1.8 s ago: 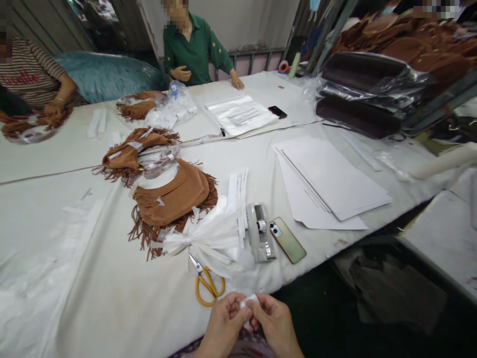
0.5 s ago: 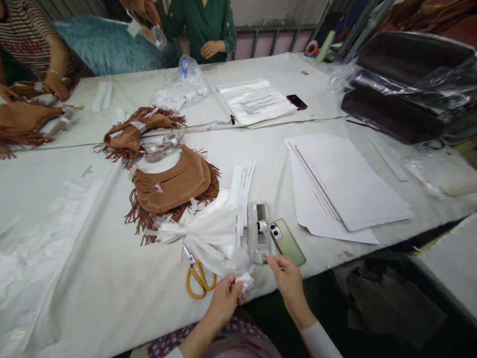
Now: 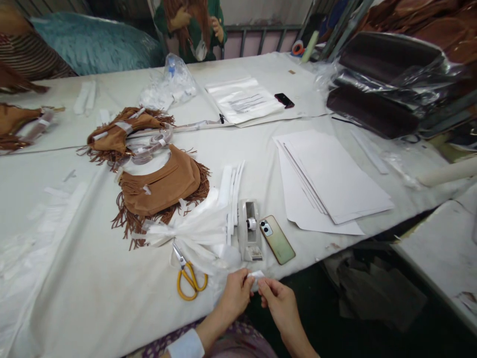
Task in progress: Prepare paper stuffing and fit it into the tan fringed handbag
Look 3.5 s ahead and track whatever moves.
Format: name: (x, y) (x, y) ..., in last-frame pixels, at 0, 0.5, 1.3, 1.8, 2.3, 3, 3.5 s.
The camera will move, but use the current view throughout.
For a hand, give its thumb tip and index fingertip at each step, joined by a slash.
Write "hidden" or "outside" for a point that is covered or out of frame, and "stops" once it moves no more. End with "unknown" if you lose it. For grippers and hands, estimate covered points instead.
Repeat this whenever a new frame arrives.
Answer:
small folded white paper wad: (256, 277) (258, 276) (262, 277) (261, 276) (259, 287) (259, 274) (260, 270)
left hand: (254, 274)/(254, 284) (256, 274)/(258, 282) (261, 266)/(258, 277) (262, 272)/(254, 274) (260, 284)/(258, 287) (265, 278)/(260, 273) (262, 266)/(259, 270)
right hand: (258, 278)/(258, 288) (256, 277)/(257, 281) (260, 280)/(258, 285) (263, 277)/(257, 281) (263, 282)/(259, 282) (261, 276)/(259, 269) (260, 268)/(255, 270)

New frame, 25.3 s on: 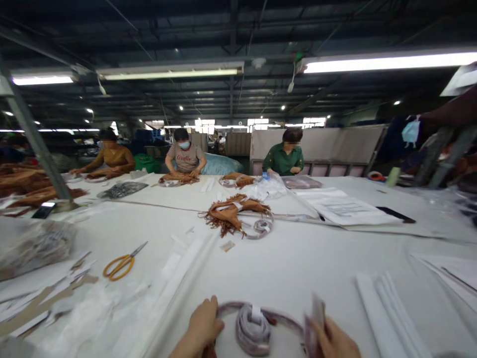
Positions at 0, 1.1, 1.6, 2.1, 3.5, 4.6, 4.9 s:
tan fringed handbag: (257, 343) hidden hidden hidden outside stops

